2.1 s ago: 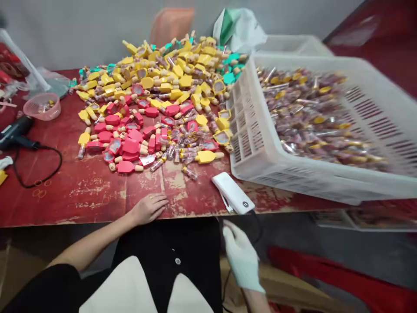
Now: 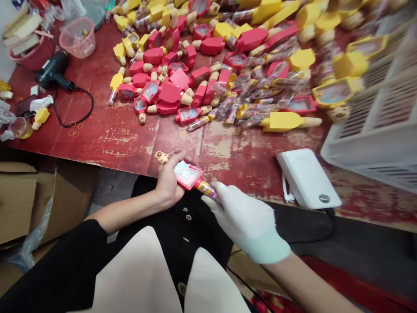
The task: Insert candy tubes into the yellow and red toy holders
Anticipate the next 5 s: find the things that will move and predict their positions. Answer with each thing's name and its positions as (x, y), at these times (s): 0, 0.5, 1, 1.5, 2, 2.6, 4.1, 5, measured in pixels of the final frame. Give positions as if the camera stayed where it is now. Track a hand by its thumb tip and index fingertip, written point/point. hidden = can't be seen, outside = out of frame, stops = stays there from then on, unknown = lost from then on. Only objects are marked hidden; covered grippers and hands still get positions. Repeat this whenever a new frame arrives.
red toy holder: (186, 175) (177, 175) (291, 79) stops
candy tube with yellow cap: (207, 190) (196, 191) hidden hidden hidden hidden hidden hidden
red toy holder: (189, 115) (189, 115) (189, 115) (198, 126) (205, 142) (216, 147) (190, 141) (318, 41)
candy tube with yellow cap: hidden hidden hidden (234, 142) (245, 147) (247, 170) (207, 163) hidden
red toy holder: hidden hidden hidden hidden hidden hidden (168, 99) (188, 105)
candy tube with yellow cap: hidden hidden hidden (253, 148) (263, 149) (263, 149) (263, 149) (237, 158)
left hand: (185, 149)/(181, 157) (174, 150)/(167, 150) (173, 119)/(181, 114) (197, 130)/(198, 118) (205, 149)/(200, 139) (232, 129)/(221, 136) (201, 124)/(190, 133) (178, 80)/(187, 87)
right hand: (202, 197)/(208, 186) (191, 191)/(194, 195) (267, 101)/(264, 100) (250, 149)/(248, 155) (245, 148)/(235, 145) (249, 167)/(243, 157) (204, 160)/(205, 164) unknown

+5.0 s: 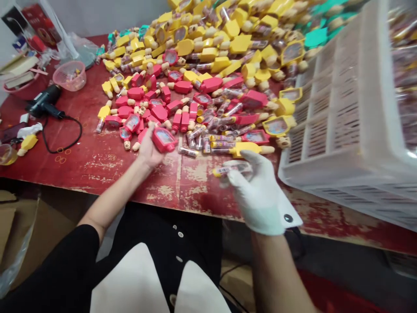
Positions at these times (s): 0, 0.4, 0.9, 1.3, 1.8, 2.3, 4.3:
red toy holder: (164, 139) (181, 171) (171, 172) (170, 172) (222, 98) stops
candy tube with yellow cap: (210, 184) (197, 190) (194, 195) (189, 193) hidden hidden hidden
left hand: (154, 119)/(161, 125) (175, 153)/(177, 159) (168, 160)/(167, 164) (163, 154)/(165, 158) (162, 145)/(164, 143) (151, 136)/(149, 128) (150, 136)/(141, 123)

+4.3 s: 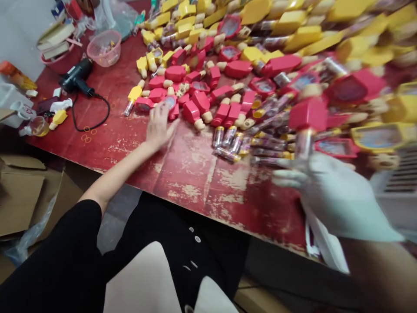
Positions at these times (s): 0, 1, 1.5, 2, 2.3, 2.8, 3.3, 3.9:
red toy holder: (169, 106) (209, 169) (204, 196) (188, 194) (188, 209) (189, 198) (195, 195) (198, 209)
candy tube with yellow cap: hidden (226, 197) (227, 219) (207, 210) (202, 228) (213, 225) (216, 229) (221, 235)
left hand: (186, 123)/(177, 107) (213, 155)/(211, 153) (203, 162)/(198, 167) (194, 171)/(182, 166) (193, 189)/(187, 182) (193, 174)/(187, 176) (199, 172)/(194, 176) (204, 182)/(195, 181)

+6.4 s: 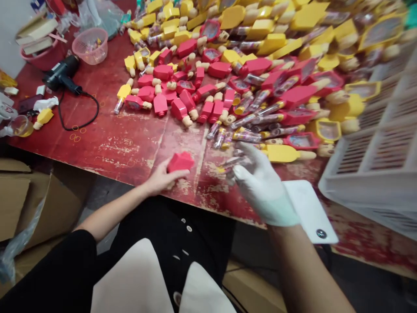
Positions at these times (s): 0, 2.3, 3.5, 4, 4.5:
red toy holder: (180, 163) (362, 56) (362, 56) hidden hidden
red toy holder: (179, 110) (188, 164) (191, 170) (391, 63) (391, 63)
candy tube with yellow cap: (220, 139) (221, 183) (206, 191) hidden hidden
red toy holder: (187, 100) (187, 100) (187, 100) (186, 93) (188, 111)
candy tube with yellow cap: (214, 130) (214, 130) (214, 130) (216, 128) (217, 177)
left hand: (189, 167)/(186, 164) (186, 143)/(188, 148) (185, 152)/(185, 153) (191, 102)/(192, 102) unknown
right hand: (235, 166)/(238, 149) (214, 187)/(217, 172) (215, 179)/(214, 195) (213, 133)/(210, 132) (214, 181)/(217, 169)

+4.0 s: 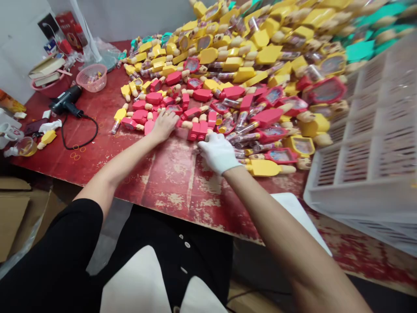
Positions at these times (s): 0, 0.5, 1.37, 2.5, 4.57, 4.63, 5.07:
red toy holder: (173, 117) (173, 134) (173, 221) hidden hidden hidden hidden
candy tube with yellow cap: (203, 146) (202, 193) (204, 229) hidden hidden hidden hidden
red toy holder: (194, 131) (194, 131) (194, 131) hidden (189, 217) (191, 219) (187, 227)
candy tube with yellow cap: hidden hidden hidden (187, 228) (224, 259) (221, 255) (214, 263)
right hand: (201, 151)/(199, 150) (201, 197)/(204, 186) (197, 223)/(205, 241) (188, 229)/(185, 224) (206, 253)/(215, 234) (206, 252)/(216, 233) (199, 258)/(210, 242)

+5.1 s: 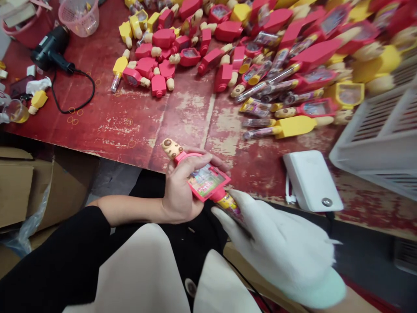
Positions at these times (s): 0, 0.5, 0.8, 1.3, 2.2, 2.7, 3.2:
red toy holder: (204, 178) (178, 178) (177, 161) (182, 141) hidden hidden hidden
candy tube with yellow cap: (233, 210) (205, 194) (197, 182) (196, 159) hidden hidden hidden
red toy holder: (158, 85) (158, 85) (158, 85) (158, 85) (170, 103) (184, 111) (205, 156)
candy tube with yellow cap: hidden hidden hidden hidden (243, 105) (220, 135) (230, 158)
left hand: (210, 155)/(201, 157) (184, 157)/(173, 155) (183, 145)/(176, 143) (185, 123)/(184, 123) (172, 118)/(180, 104) (180, 90)/(191, 105) (219, 167)/(209, 163)
right hand: (216, 207)/(230, 191) (199, 185)/(195, 205) (193, 174)/(189, 189) (202, 145)/(194, 163) (238, 110)/(240, 107) (218, 132)/(214, 131) (230, 160)/(221, 151)

